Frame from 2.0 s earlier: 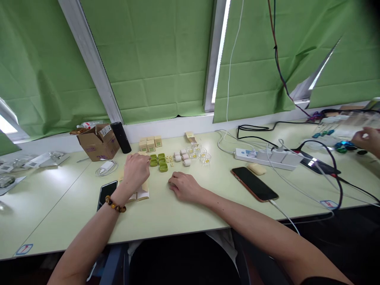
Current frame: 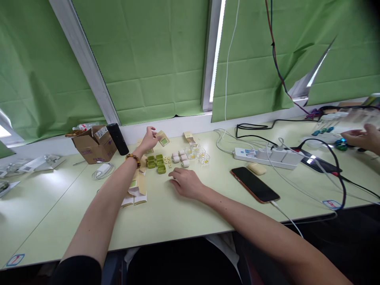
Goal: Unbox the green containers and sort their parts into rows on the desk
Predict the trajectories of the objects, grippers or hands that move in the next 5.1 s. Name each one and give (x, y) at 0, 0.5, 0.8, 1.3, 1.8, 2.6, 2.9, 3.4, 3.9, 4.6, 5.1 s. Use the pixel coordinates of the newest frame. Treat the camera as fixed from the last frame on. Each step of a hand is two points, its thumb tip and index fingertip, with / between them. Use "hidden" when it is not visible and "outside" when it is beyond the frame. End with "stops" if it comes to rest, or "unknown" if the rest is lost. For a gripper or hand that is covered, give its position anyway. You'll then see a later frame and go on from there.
small tan carton with green label: (162, 139) (165, 176) (169, 169) (167, 167) (168, 168) (170, 174) (170, 173) (169, 177) (171, 177) (168, 172) (165, 171)
left hand: (160, 137)/(156, 131) (161, 163)/(159, 165) (159, 166)/(165, 164) (165, 173)/(161, 162) (160, 177)/(165, 170) (167, 181)/(172, 171) (171, 182)/(168, 167) (164, 183)/(171, 172) (163, 183)/(172, 173) (166, 178)/(165, 165) (163, 177)/(164, 160)
right hand: (172, 180)/(170, 178) (170, 185)/(166, 160) (173, 179)/(176, 154) (176, 173)/(179, 150) (172, 177)/(175, 161) (177, 168)/(175, 162) (178, 168)/(176, 162) (173, 179)/(171, 164) (176, 181)/(173, 162) (181, 161)/(185, 152) (177, 175)/(171, 174)

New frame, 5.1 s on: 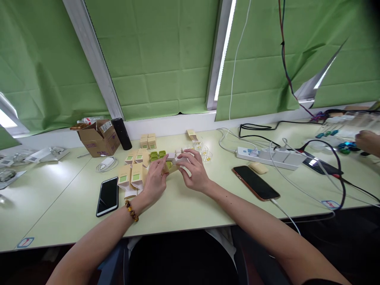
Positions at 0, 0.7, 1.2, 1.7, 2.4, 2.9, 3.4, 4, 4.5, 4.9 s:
small tan carton with green label: (169, 165) (169, 166) (163, 163) (160, 163) (165, 165) (166, 166) (166, 166) (166, 165) (172, 160) (172, 160)
green lid with white insert: hidden (178, 163) (178, 161) (181, 162) (185, 158) (180, 161) (180, 162) (175, 163) (178, 169) (181, 168)
left hand: (166, 172)/(168, 155) (164, 174)/(175, 159) (158, 169)/(168, 154) (157, 168)/(166, 154) (164, 172)/(171, 158) (166, 172)/(173, 159) (166, 173)/(173, 160) (166, 172)/(170, 157) (167, 168)/(177, 162) (163, 166)/(174, 159)
right hand: (180, 170)/(175, 169) (176, 169)/(175, 167) (181, 159)/(185, 163) (182, 156)/(186, 161) (187, 153)/(189, 157) (183, 156)/(186, 160) (183, 157)/(183, 160) (176, 163)/(176, 162) (183, 155)/(175, 164) (179, 160)/(179, 160)

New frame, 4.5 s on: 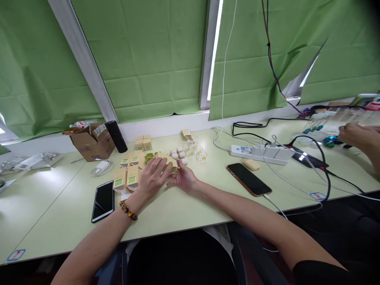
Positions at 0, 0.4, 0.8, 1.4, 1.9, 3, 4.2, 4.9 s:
small tan carton with green label: (167, 162) (167, 161) (161, 162) (161, 165) (151, 160) (153, 154) (156, 155) (158, 155)
green lid with white insert: (174, 169) (177, 169) (181, 162) (173, 172) (178, 167) (179, 184) (182, 165) (182, 168)
clear plastic container body: hidden hidden (176, 162) (169, 176) (175, 169) (175, 188) (182, 174) (181, 175)
left hand: (163, 169)/(172, 163) (158, 168)/(169, 160) (154, 168)/(160, 155) (157, 169)/(164, 159) (151, 164)/(150, 152) (149, 158)/(152, 155) (149, 159)/(154, 156) (151, 161)/(155, 156)
right hand: (178, 156)/(170, 165) (174, 161)/(174, 161) (172, 164)/(177, 157) (167, 181)/(165, 172) (176, 174)/(171, 164) (179, 192)/(177, 183) (180, 173)/(181, 166) (179, 175)/(180, 165)

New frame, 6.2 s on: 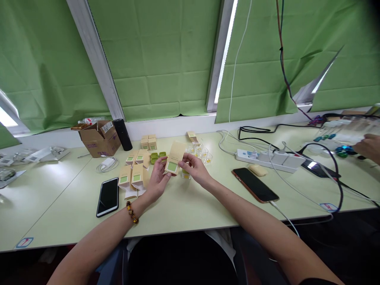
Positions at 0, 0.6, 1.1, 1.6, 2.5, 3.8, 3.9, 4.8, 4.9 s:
small tan carton with green label: (175, 159) (175, 159) (175, 160) (177, 161) (169, 153) (179, 160) (178, 159) (175, 141) (176, 142)
left hand: (172, 171)/(167, 159) (176, 177)/(168, 161) (172, 172)/(170, 165) (177, 176)/(171, 168) (158, 163)/(157, 162) (168, 163)/(166, 170) (169, 163)/(166, 169) (173, 139)/(171, 142) (175, 141)/(172, 142)
right hand: (178, 162)/(178, 159) (180, 160)/(179, 160) (178, 160)/(181, 159) (178, 160)/(183, 157) (190, 154)/(188, 158) (181, 158)/(188, 163) (181, 157)/(186, 162) (176, 173)/(177, 178) (176, 174)/(177, 178)

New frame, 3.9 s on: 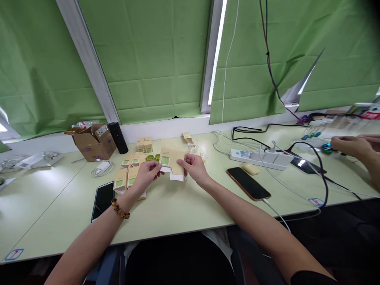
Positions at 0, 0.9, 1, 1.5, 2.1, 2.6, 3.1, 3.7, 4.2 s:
small tan carton with green label: (172, 162) (171, 143) (171, 144) (172, 142) (176, 139) stops
green lid with white insert: (182, 172) (182, 172) (182, 172) (182, 172) (182, 172) (182, 172) (179, 172) (166, 174) (163, 169)
clear plastic container body: (182, 178) (182, 178) (182, 178) (182, 178) (182, 178) (182, 178) (178, 178) (167, 180) (168, 176)
left hand: (164, 165)/(162, 171) (169, 141)/(167, 144) (170, 142)/(167, 144) (173, 143)/(171, 142) (182, 142)/(180, 141) (172, 138)/(174, 133) (163, 173)/(167, 168) (168, 179)/(167, 173) (165, 172)/(162, 168)
right hand: (176, 159)/(181, 164) (171, 175)/(172, 180) (172, 176)/(172, 180) (170, 177)/(171, 181) (172, 175)/(172, 180) (188, 160)/(187, 159) (181, 182)/(182, 173) (168, 183)/(166, 172) (167, 179)/(168, 168)

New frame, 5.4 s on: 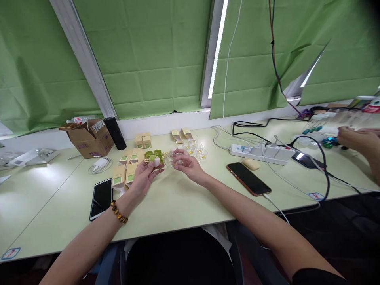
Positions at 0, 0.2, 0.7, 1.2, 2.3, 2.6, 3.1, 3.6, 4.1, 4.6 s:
green lid with white insert: (155, 162) (156, 162) (155, 165) (152, 163) (155, 163) (155, 162) (156, 162) (155, 163) (167, 166) (168, 172)
clear plastic container body: (174, 159) (170, 175) (163, 186) (177, 163) (191, 149) (192, 154) (192, 157) hidden hidden hidden
left hand: (154, 161)/(155, 161) (155, 162)/(155, 161) (156, 163)/(154, 164) (152, 160)/(150, 161) (155, 162)/(152, 161) (155, 162)/(154, 161) (151, 160)/(158, 163) (151, 161)/(161, 160) (162, 167)/(167, 164) (166, 178)/(171, 165)
right hand: (173, 166)/(174, 164) (176, 163)/(176, 166) (172, 181)/(168, 174) (180, 163)/(180, 165) (196, 150)/(192, 152) (197, 156)/(194, 159) (197, 158)/(195, 159) (174, 163)/(175, 151) (166, 173)/(165, 160) (168, 180)/(162, 171)

